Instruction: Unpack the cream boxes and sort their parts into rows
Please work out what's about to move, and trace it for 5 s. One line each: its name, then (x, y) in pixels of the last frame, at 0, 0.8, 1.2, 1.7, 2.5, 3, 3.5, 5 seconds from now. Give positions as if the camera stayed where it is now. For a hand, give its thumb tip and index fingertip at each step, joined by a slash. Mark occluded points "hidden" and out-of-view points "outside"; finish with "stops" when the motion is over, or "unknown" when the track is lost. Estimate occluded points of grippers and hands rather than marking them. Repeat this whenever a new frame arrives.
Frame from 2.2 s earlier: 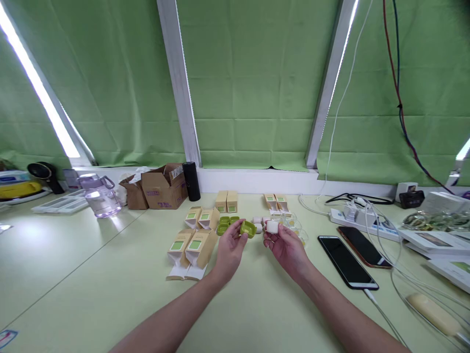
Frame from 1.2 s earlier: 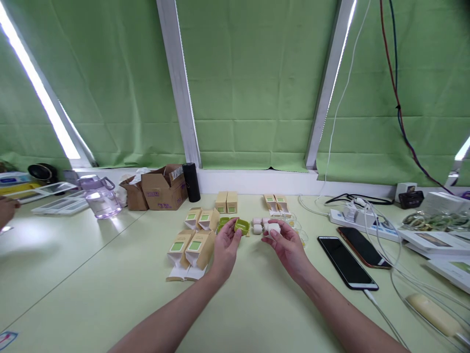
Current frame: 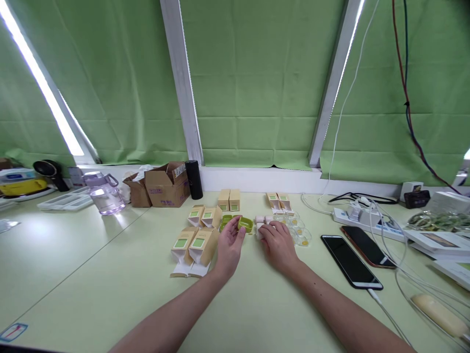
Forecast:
green square lid: (246, 225) (246, 224) (246, 224) (250, 226) (261, 234) (262, 234) (264, 238) (260, 237)
small yellow pull tab: hidden hidden hidden hidden hidden (266, 238) (257, 237) (254, 237)
left hand: (246, 227)/(240, 217) (245, 227)/(241, 217) (246, 227)/(242, 218) (252, 234)/(243, 223) (261, 242)/(248, 232) (255, 239)/(249, 237) (257, 240)/(253, 234) (251, 238)/(253, 238)
right hand: (267, 237)/(258, 233) (266, 236)/(259, 234) (266, 236)/(259, 227) (268, 236)/(264, 227) (264, 244)/(265, 227) (263, 243)/(265, 228) (261, 245)/(263, 230) (259, 246)/(258, 229)

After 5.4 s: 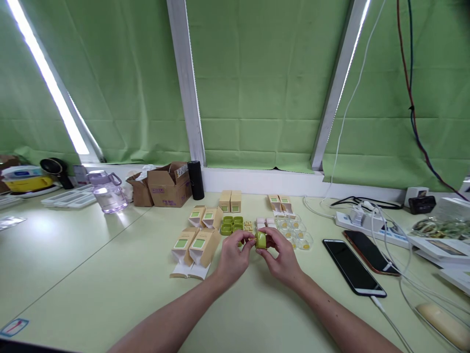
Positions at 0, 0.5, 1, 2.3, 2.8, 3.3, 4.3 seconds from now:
left hand: (252, 240)/(254, 241) (252, 241)/(254, 243) (254, 240)/(254, 232) (256, 243)/(259, 230) stops
right hand: (260, 248)/(259, 233) (260, 248)/(259, 233) (263, 240)/(260, 227) (268, 245)/(260, 235) (269, 241)/(260, 237) (269, 241)/(262, 242) (268, 241)/(263, 246)

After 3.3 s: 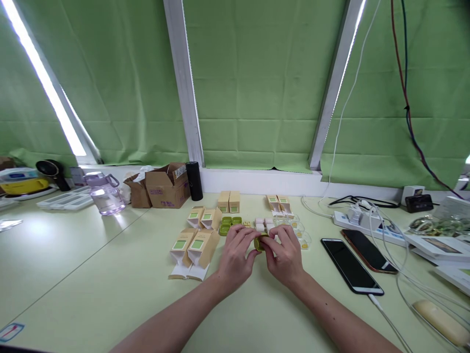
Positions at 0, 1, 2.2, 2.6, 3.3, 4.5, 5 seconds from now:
green square lid: (259, 242) (259, 240) (258, 238) (253, 234) (234, 216) (241, 220) (243, 219)
small yellow pull tab: hidden hidden hidden (257, 239) (247, 234) stops
left hand: (255, 248)/(262, 235) (252, 246)/(260, 233) (250, 243)/(257, 230) (247, 239)/(251, 226) (234, 221)/(227, 211) (237, 221)/(240, 226) (241, 221)/(238, 228)
right hand: (267, 242)/(260, 242) (266, 241)/(261, 246) (265, 242)/(261, 246) (263, 244)/(259, 248) (252, 233)/(249, 237) (255, 263)/(251, 265) (253, 265)/(250, 267)

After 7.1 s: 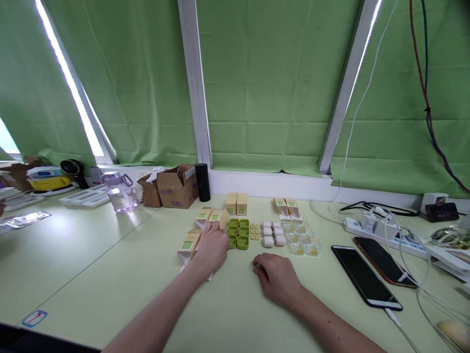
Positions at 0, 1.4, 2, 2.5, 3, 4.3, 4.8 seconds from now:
cream carton with green label: (242, 207) (242, 207) (242, 207) (250, 205) (271, 237) (269, 260) (270, 257)
left hand: (226, 243)/(225, 250) (235, 208)/(238, 198) (240, 208)/(240, 204) (249, 204)/(249, 197) (264, 241)/(267, 232) (253, 253)/(259, 251) (255, 258)/(257, 259)
right hand: (260, 269)/(256, 270) (262, 268)/(257, 266) (262, 268)/(257, 267) (268, 257)/(262, 255) (297, 227)/(293, 226) (285, 262)/(281, 254) (285, 252)/(280, 249)

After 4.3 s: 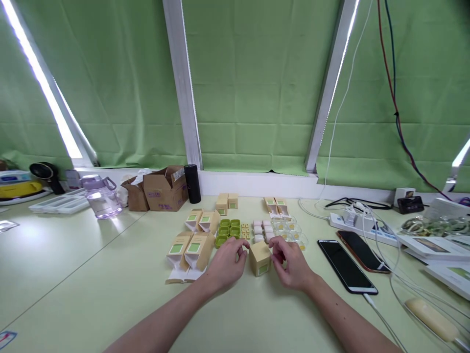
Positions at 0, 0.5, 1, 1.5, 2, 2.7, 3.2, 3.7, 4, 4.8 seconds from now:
cream carton with green label: (259, 258) (260, 256) (261, 256) (258, 251) (253, 243) (255, 243) (256, 245) stops
left hand: (244, 253)/(250, 251) (245, 257)/(248, 258) (253, 269)/(253, 244) (258, 265)/(253, 246) (253, 253)/(253, 243) (253, 252)/(257, 244) (253, 256)/(256, 241) (252, 257)/(254, 239) (251, 258)/(256, 244) (249, 259)/(253, 233)
right hand: (274, 259)/(270, 252) (275, 249)/(269, 246) (278, 244)/(273, 242) (274, 245)/(273, 241) (268, 255)/(268, 236) (266, 255)/(267, 237) (266, 251)/(264, 238) (274, 244)/(272, 231) (280, 242)/(277, 230) (272, 248)/(263, 242)

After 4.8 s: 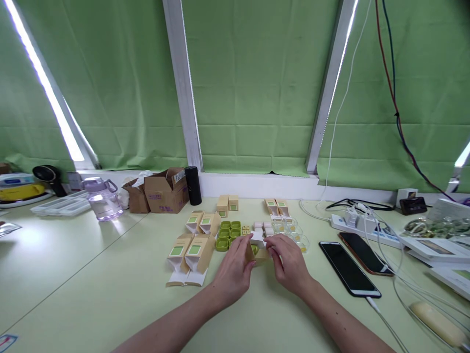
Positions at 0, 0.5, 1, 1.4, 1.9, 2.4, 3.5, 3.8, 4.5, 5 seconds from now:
cream carton with green label: (258, 250) (256, 251) (254, 251) (255, 252) (253, 246) (253, 244) (234, 230) (238, 229) (239, 229) (241, 232)
clear jar with green lid: (255, 250) (256, 251) (258, 252) (260, 254) (264, 246) (264, 279) (266, 269) (262, 257) (260, 261) (259, 265)
left hand: (250, 261)/(254, 235) (249, 261)/(253, 236) (250, 264)/(256, 237) (250, 263)/(259, 240) (247, 257)/(254, 235) (247, 256)/(260, 240) (234, 238)/(232, 217) (236, 234)/(230, 215) (232, 231)/(232, 223) (234, 233)/(237, 227)
right hand: (273, 250)/(263, 244) (268, 260)/(259, 248) (267, 255)/(265, 255) (263, 251)/(265, 256) (272, 238)/(272, 244) (259, 257)/(268, 261) (269, 259)/(268, 263) (265, 243)/(265, 248) (261, 247)/(259, 251) (260, 257)/(257, 257)

